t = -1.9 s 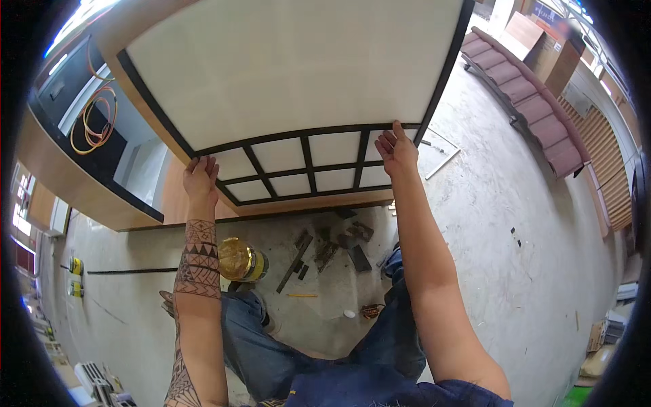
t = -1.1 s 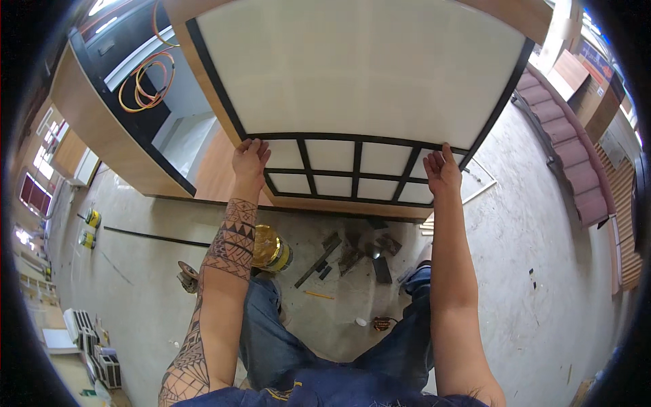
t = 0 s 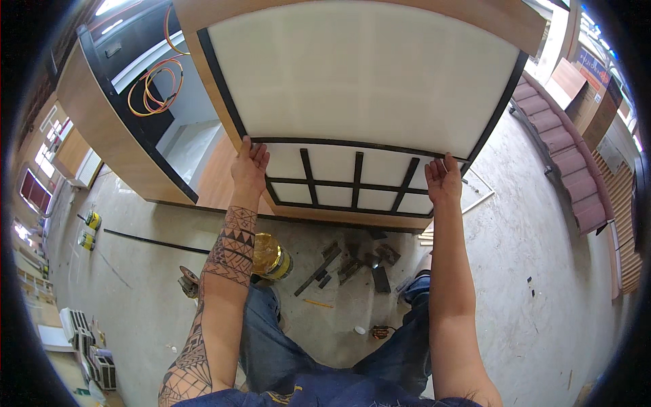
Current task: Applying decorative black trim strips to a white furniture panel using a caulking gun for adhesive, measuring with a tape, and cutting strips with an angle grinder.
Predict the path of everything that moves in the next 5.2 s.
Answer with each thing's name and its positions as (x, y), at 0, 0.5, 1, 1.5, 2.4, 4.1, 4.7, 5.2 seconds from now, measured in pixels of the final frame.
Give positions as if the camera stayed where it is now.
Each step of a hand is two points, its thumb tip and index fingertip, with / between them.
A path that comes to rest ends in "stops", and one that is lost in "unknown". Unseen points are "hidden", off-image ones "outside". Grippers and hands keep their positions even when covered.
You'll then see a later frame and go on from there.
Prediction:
long black trim strip: (358, 143) (427, 166) (415, 216) (438, 227) (393, 240) (406, 276) (413, 273) (407, 273)
blue caulking gun with sealant tube: hidden hidden hidden hidden (206, 349) (317, 282) (334, 278) (322, 286)
left hand: (248, 139)/(251, 142) (242, 149)/(247, 141) (278, 213)/(291, 212) (286, 310)/(293, 289) (244, 349)/(245, 343) (255, 353)/(270, 330) (272, 349)/(289, 326) (269, 352)/(283, 330)
right hand: (448, 153)/(443, 155) (462, 171)/(448, 163) (527, 199)/(512, 186) (511, 186)/(498, 170) (416, 234)/(410, 218) (415, 279)/(408, 266) stops

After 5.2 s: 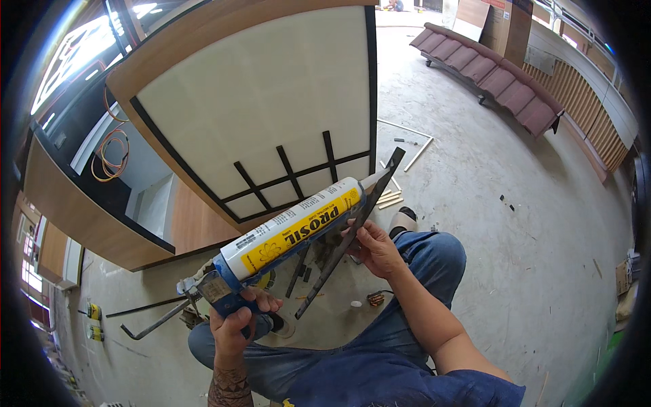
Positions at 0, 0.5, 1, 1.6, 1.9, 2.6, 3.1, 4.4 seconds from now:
long black trim strip: (355, 226) (362, 227) (370, 224) (371, 225) (369, 226) (383, 215) (387, 215) (381, 216)
blue caulking gun with sealant tube: (267, 244) (259, 260) (264, 274) (265, 276) (252, 279) (232, 307) (241, 302) (199, 324)
left hand: (245, 314)/(252, 294) (229, 330)/(237, 313) (234, 336)/(242, 321) (237, 335)/(243, 321) (224, 343)/(230, 327) (211, 362)/(217, 349) (220, 357)/(224, 344) (188, 373)/(194, 364)
right hand: (361, 229)/(351, 222) (378, 217)/(369, 209) (389, 212)/(380, 202) (391, 213)/(380, 203) (398, 209)/(386, 200) (422, 199)/(410, 188) (421, 200)/(408, 191) (439, 192)/(427, 178)

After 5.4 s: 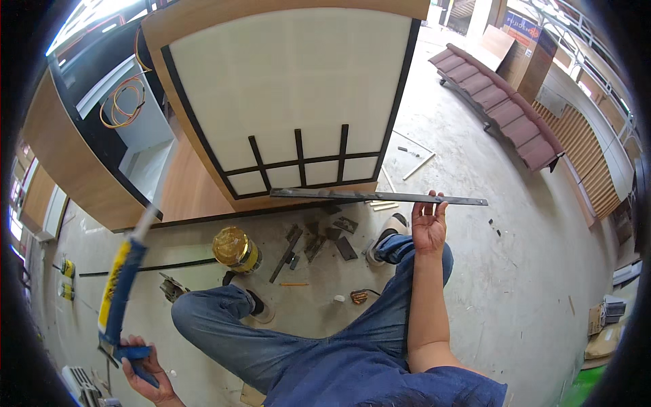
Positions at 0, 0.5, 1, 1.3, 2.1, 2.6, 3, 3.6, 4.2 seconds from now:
long black trim strip: (378, 196) (380, 157) (381, 152) (337, 165) (304, 137) (304, 130) (297, 127) stops
blue caulking gun with sealant tube: (118, 300) (148, 365) (195, 349) (197, 353) (194, 351) hidden hidden hidden hidden
left hand: (129, 360)/(127, 341) (161, 373)/(159, 364) (202, 360)/(207, 350) (214, 353)/(221, 347) (189, 186)/(184, 178) (207, 147)/(207, 149) (197, 143)/(198, 146) stops
right hand: (446, 203)/(440, 193) (452, 173)/(445, 164) (432, 159)/(436, 151) (419, 150)/(408, 145) (371, 129)/(361, 128) (358, 126)/(352, 129) (379, 121)/(373, 125) (370, 119)/(369, 126) (375, 120)/(374, 124)

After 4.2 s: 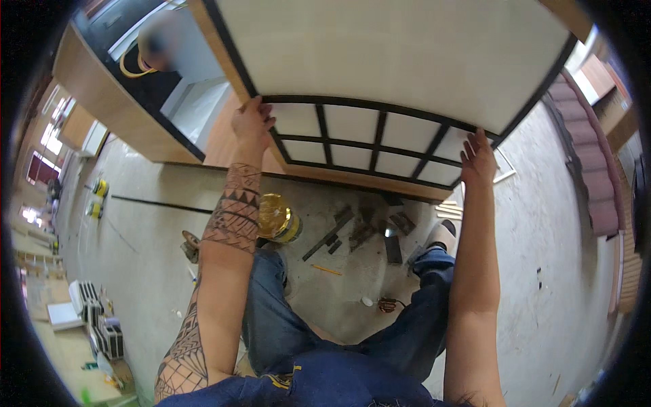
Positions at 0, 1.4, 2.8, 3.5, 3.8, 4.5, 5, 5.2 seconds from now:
left hand: (254, 98)/(253, 101) (253, 106)/(251, 104) (260, 107)/(254, 104) (265, 105)/(260, 106) (278, 107)/(267, 109) (284, 103)/(270, 107) stops
right hand: (478, 127)/(473, 130) (471, 125)/(466, 132) (473, 126)/(469, 133) (472, 127)/(470, 135) (455, 127)/(479, 138) (452, 126)/(483, 140) (446, 120)/(484, 135) (447, 119)/(483, 136)

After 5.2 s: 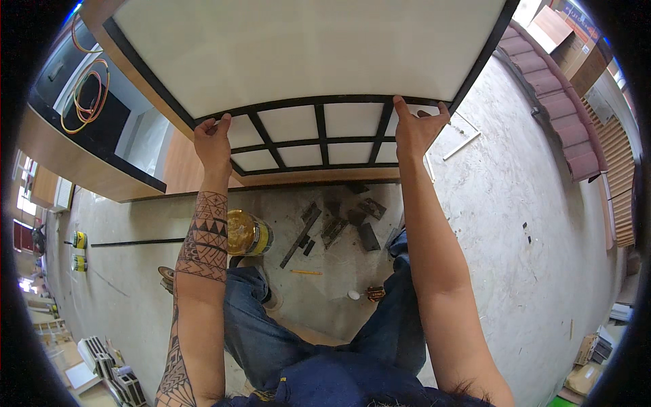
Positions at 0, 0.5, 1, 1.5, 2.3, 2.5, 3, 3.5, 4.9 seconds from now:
small white glue bottle with yellow label: (353, 295) (353, 295) (353, 295) (353, 295) (353, 295) (353, 295) (358, 296) (366, 198) (373, 96)
left hand: (228, 114)/(216, 121) (229, 115)/(217, 120) (258, 130)/(241, 120) (275, 134)/(256, 111) (267, 140)/(261, 132) (306, 200)/(302, 199) (353, 303)/(357, 290) (366, 209)/(366, 187) (364, 99)/(359, 80)
right hand: (395, 96)/(440, 106) (397, 97)/(442, 102) (381, 111)/(415, 104) (355, 123)/(376, 100) (371, 109)/(389, 100) (416, 106)/(414, 109) (450, 137)/(446, 112) (477, 120)/(470, 120) (476, 114)/(471, 119)

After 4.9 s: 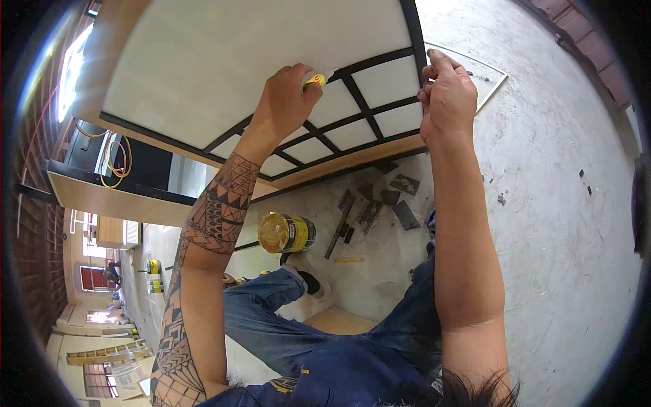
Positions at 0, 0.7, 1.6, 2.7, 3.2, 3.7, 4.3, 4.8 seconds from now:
small white glue bottle with yellow label: (314, 80) (315, 80) (264, 107) (255, 118) (220, 153) (220, 150) (220, 146) (229, 160)
left hand: (317, 85)/(309, 70) (318, 83)/(311, 69) (267, 108)/(265, 103) (257, 117)/(251, 113) (221, 149)/(223, 147) (224, 145)/(223, 147) (223, 143)/(222, 146) (231, 158)/(233, 154)
right hand: (432, 47)/(432, 56) (430, 47)/(430, 54) (429, 49)/(424, 55) (422, 50)/(418, 57) (419, 51)/(415, 56) (412, 53)/(409, 58) (409, 54)/(405, 60) (407, 65)/(407, 73)

